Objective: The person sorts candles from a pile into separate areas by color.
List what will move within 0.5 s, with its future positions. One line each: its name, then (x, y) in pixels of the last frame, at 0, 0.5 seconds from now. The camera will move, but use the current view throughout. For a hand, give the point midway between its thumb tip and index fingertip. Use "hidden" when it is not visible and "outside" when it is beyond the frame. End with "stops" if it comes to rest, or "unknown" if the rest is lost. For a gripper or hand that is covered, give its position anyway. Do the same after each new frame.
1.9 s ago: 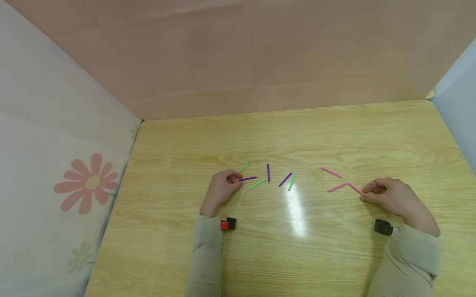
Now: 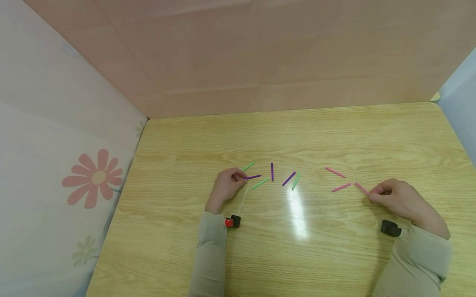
pink candle: (363, 190) (360, 180)
right hand: (377, 199) (373, 187)

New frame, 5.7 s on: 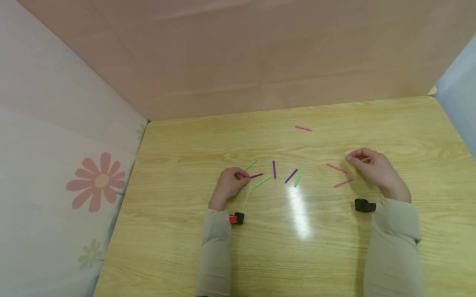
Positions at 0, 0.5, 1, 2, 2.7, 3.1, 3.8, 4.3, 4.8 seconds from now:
pink candle: (337, 167) (336, 168) (336, 168) (336, 170) (337, 168) (338, 166) (330, 159) (318, 146) (315, 144)
right hand: (354, 158) (346, 169) (347, 172) (347, 174) (347, 173) (349, 170) (340, 164) (328, 152) (325, 149)

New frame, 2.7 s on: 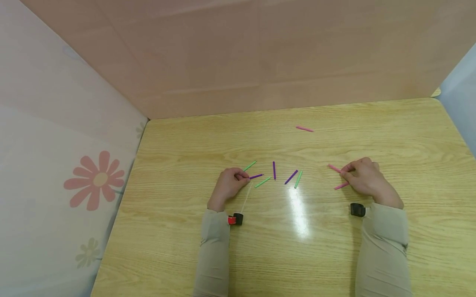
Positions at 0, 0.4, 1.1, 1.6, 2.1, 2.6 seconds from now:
pink candle: (338, 170) (339, 167) (331, 160) (319, 147) (316, 145) (314, 144)
right hand: (348, 175) (350, 172) (341, 165) (329, 153) (326, 150) (325, 150)

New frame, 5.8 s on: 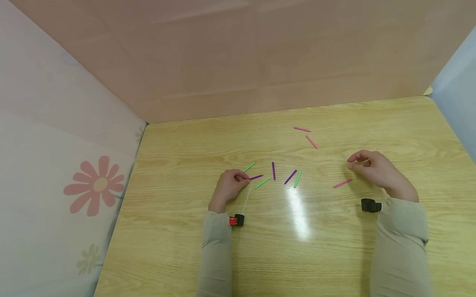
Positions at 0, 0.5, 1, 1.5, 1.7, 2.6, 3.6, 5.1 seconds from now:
pink candle: (343, 183) (342, 183) (343, 183) (342, 183) (342, 183) (338, 183) (339, 177) (306, 148)
right hand: (354, 164) (354, 181) (354, 183) (354, 184) (354, 184) (354, 185) (354, 183) (318, 155)

